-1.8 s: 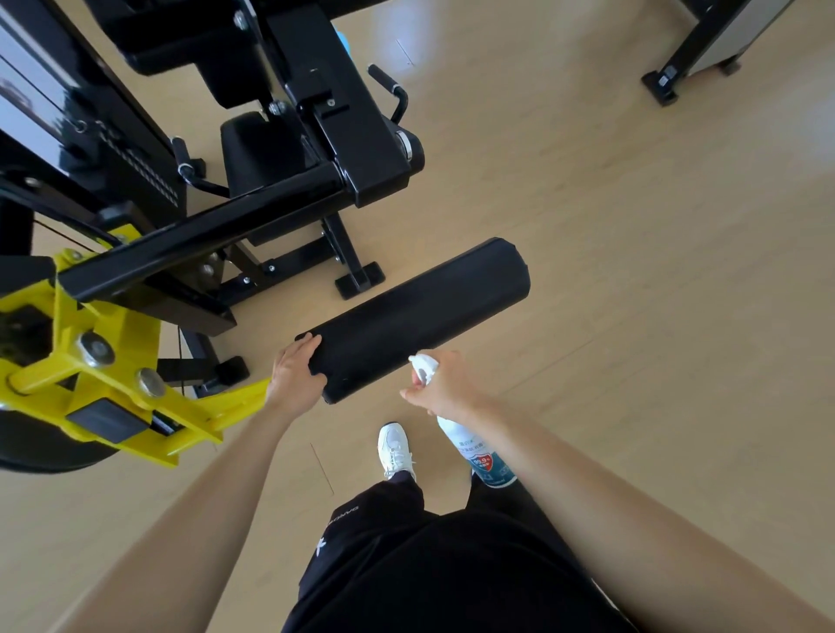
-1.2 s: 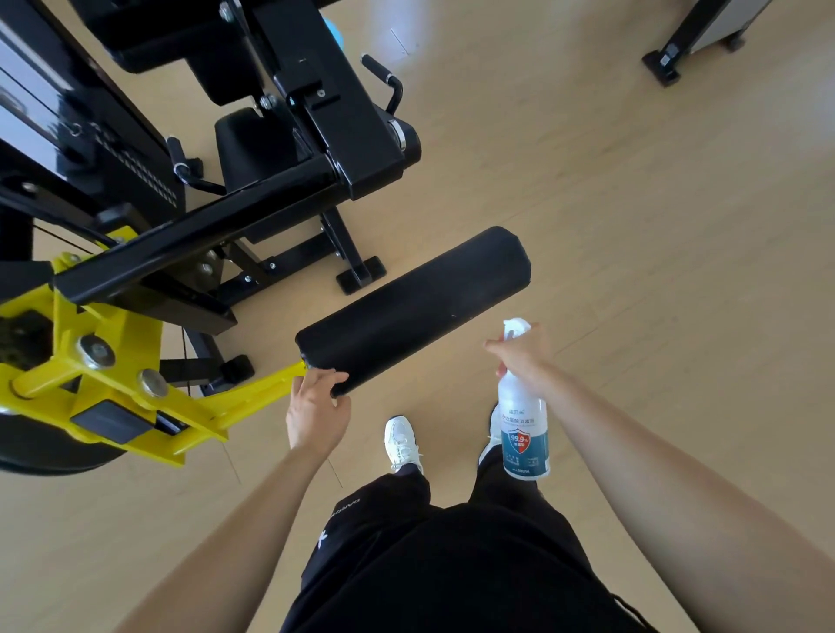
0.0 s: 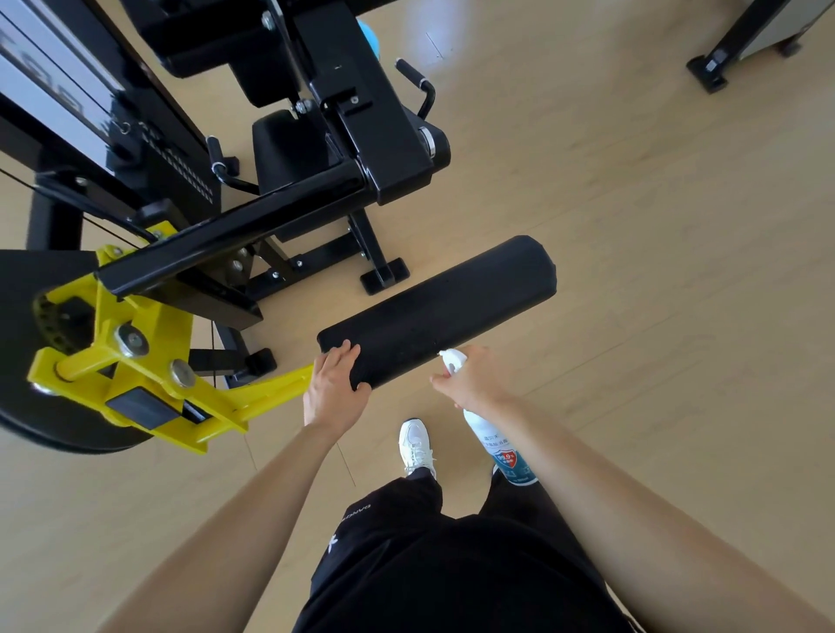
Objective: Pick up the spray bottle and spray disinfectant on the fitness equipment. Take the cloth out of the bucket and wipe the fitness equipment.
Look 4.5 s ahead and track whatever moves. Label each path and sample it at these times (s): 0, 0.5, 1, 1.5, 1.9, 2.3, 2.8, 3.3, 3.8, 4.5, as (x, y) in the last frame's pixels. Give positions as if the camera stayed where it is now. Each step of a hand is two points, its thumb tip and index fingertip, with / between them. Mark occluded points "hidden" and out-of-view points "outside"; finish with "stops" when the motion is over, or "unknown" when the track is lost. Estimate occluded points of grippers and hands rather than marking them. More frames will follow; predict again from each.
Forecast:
white spray bottle with teal label: (493, 433) (499, 427) (570, 404) (666, 369) (720, 264) (727, 126) (629, 17) outside outside (395, 51)
left hand: (360, 382)/(352, 344) (362, 385)/(353, 346) (381, 406)/(361, 364) (561, 355)/(556, 346) (729, 260)/(708, 248) (762, 121)/(746, 106) outside outside outside (360, 43)/(355, 45)
right hand: (432, 377)/(452, 372) (438, 368)/(462, 368) (549, 328)/(564, 327) (635, 313)/(645, 311) (769, 171)/(754, 183) (785, 21)/(774, 31) outside outside outside (395, 32)/(396, 25)

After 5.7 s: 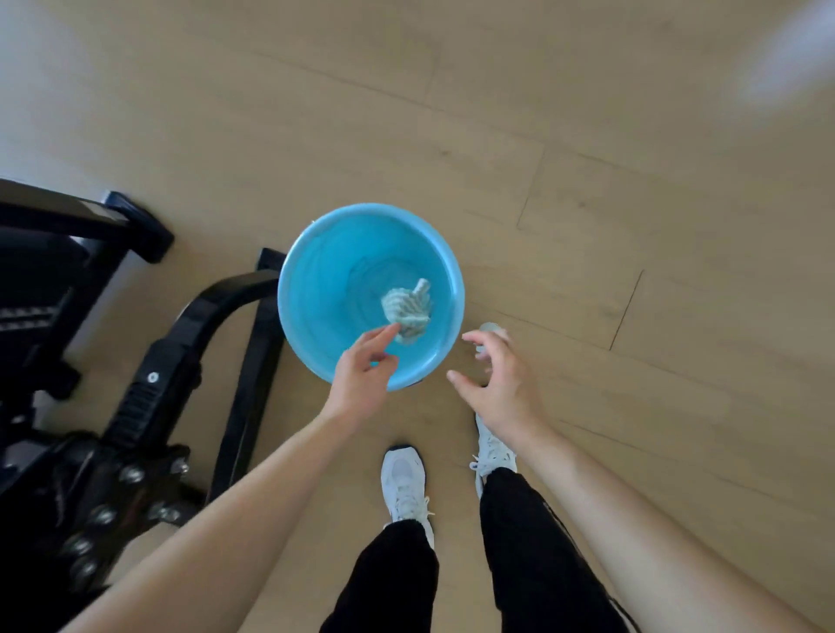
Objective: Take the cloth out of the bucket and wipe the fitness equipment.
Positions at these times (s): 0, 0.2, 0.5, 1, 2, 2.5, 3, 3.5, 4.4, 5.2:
green striped cloth: (407, 309) (396, 365) outside hidden hidden hidden hidden hidden hidden hidden
left hand: (390, 359)/(400, 326) (362, 441)/(382, 397) outside unknown
right hand: (448, 375)/(463, 338) (410, 414)/(419, 352) outside/(359, 621) unknown

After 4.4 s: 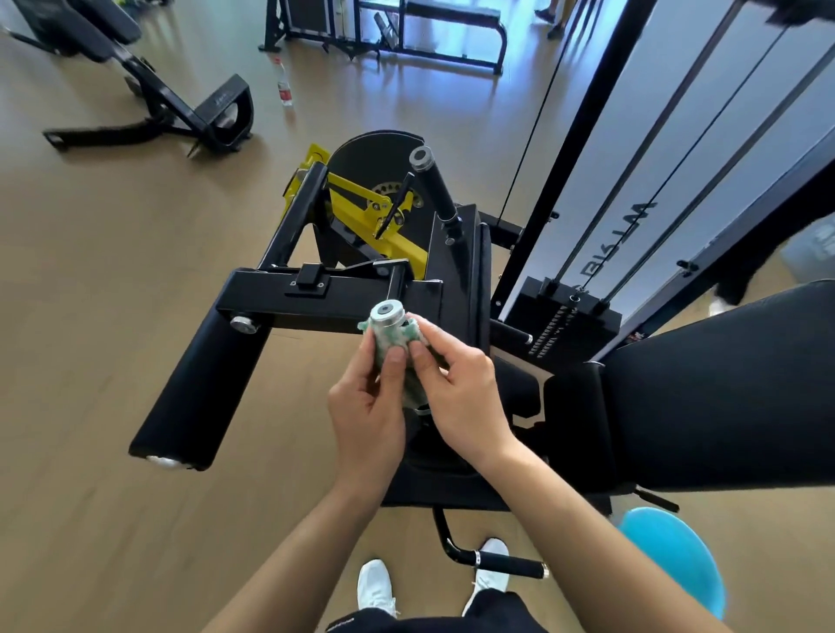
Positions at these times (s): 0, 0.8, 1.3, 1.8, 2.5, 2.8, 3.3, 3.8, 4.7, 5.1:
green striped cloth: (397, 345) (411, 367) (419, 387) (426, 415) (449, 385) (423, 357) (412, 319) (443, 417) (363, 332) (399, 403)
left hand: (394, 349)/(388, 321) (393, 349)/(393, 325) (360, 347)/(378, 343) (376, 335)/(395, 299) (361, 343)/(392, 304) (368, 344)/(392, 305) (377, 347)/(395, 306) (394, 420)/(387, 377) (369, 344)/(356, 306) (420, 415)/(415, 394)
right hand: (415, 345)/(411, 312) (428, 362)/(418, 332) (437, 362)/(430, 326) (449, 403)/(425, 372) (465, 374)/(449, 335) (404, 370)/(406, 322) (409, 340)/(408, 286) (444, 429)/(447, 401) (404, 332)/(394, 295) (408, 338)/(400, 298)

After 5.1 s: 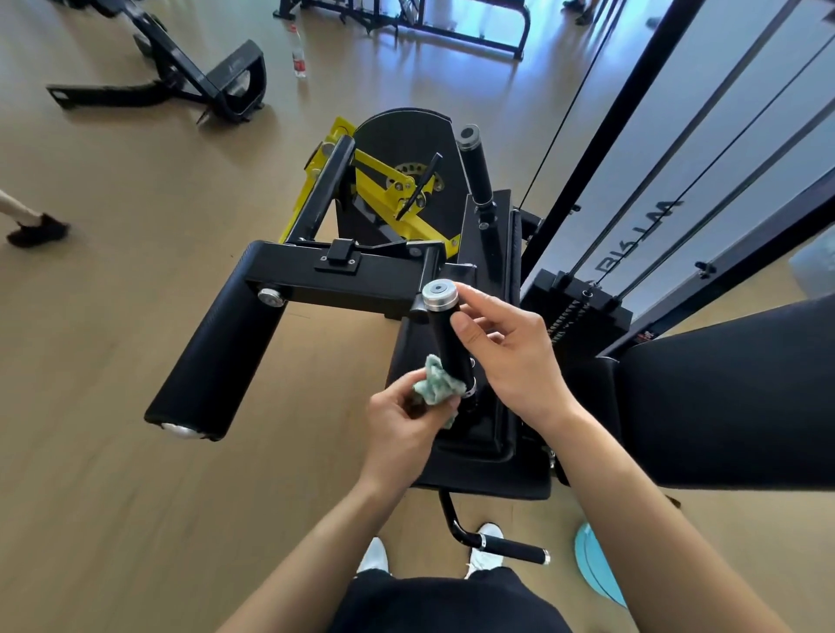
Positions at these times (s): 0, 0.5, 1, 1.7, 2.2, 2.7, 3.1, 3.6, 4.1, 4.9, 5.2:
green striped cloth: (438, 384) (435, 371) (437, 298) (549, 232) (496, 187) (496, 197) (492, 178) (496, 165) (484, 209) (463, 193) (463, 188)
left hand: (459, 397)/(455, 376) (454, 381)/(455, 368) (466, 317)/(432, 272) (470, 196)/(472, 161) (451, 190)/(474, 126) (452, 196)/(475, 130) (453, 197)/(474, 133) (451, 200)/(474, 135) (458, 212)/(466, 172) (466, 191)/(466, 192) (464, 189)/(469, 180)
right hand: (456, 319)/(452, 278) (460, 333)/(457, 305) (477, 341)/(478, 325) (547, 237)/(551, 230) (489, 184)/(495, 180) (488, 198)/(493, 191) (485, 181)/(488, 166) (494, 176)/(474, 157) (473, 215)/(486, 207) (483, 133)/(470, 125) (478, 133)/(470, 127)

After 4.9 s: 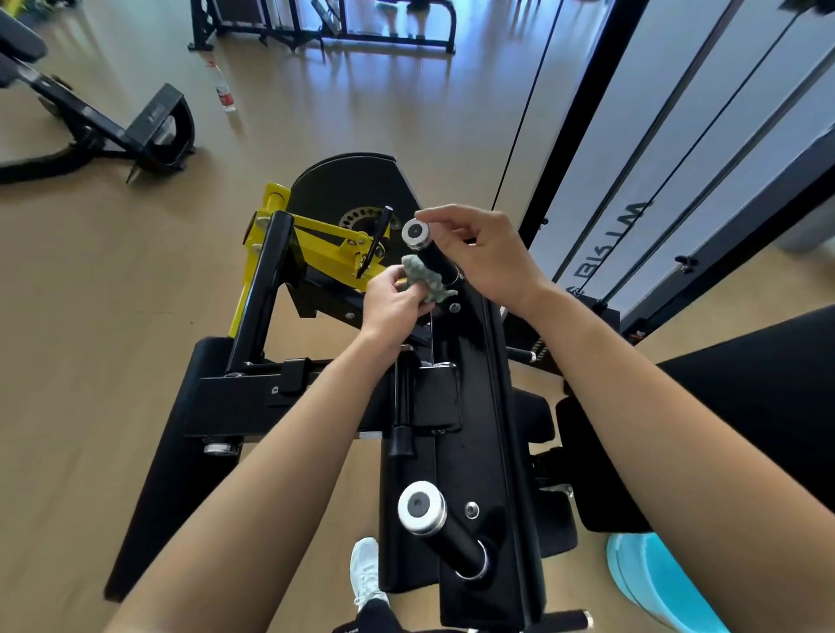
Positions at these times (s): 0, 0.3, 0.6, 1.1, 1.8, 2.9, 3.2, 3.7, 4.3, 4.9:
green striped cloth: (424, 279) (423, 278) (426, 279) (425, 286) (527, 362) outside outside (572, 612) (555, 617) (529, 620)
left hand: (427, 278)/(427, 276) (425, 278)/(428, 268) (418, 292)/(433, 279) (425, 292)/(436, 284) (490, 340)/(495, 325) outside outside (506, 621)/(486, 623) stops
right hand: (435, 226)/(417, 217) (429, 226)/(417, 218) (428, 226)/(419, 218) (424, 225)/(415, 216) (552, 359)/(548, 352) outside outside (576, 628)/(575, 615) outside/(558, 615) outside/(539, 608)

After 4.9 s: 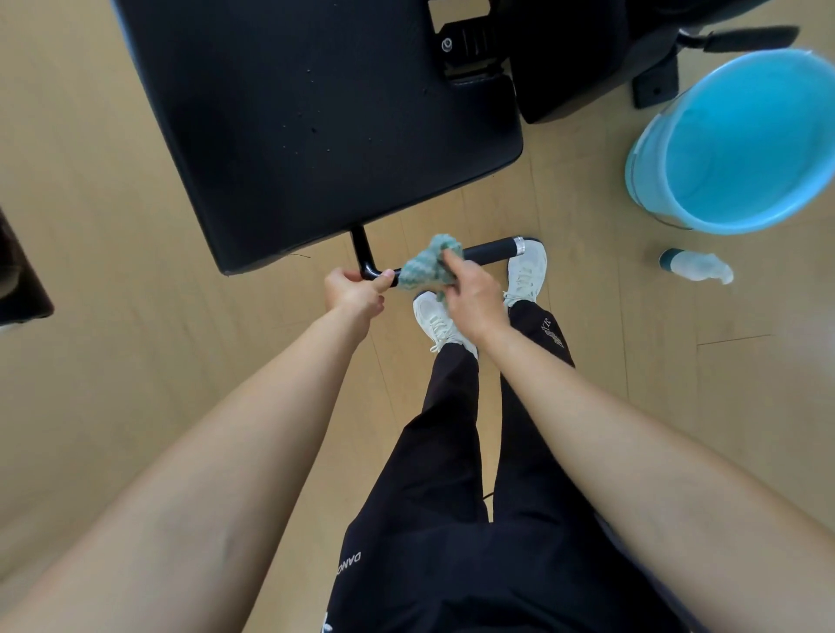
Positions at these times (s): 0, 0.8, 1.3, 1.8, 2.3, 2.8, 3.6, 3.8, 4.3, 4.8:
green striped cloth: (431, 264) (454, 270) (476, 261) (521, 253) (465, 249) (467, 244) (440, 250) (454, 246) (431, 253) (418, 256)
right hand: (456, 285)/(446, 249) (437, 282)/(433, 274) (465, 249)/(454, 262) (508, 249)/(510, 250) (405, 258)/(407, 267) (449, 294)/(445, 246) (405, 285)/(417, 255) (442, 266)/(454, 252) (458, 268)/(437, 252) (423, 281)/(422, 266)

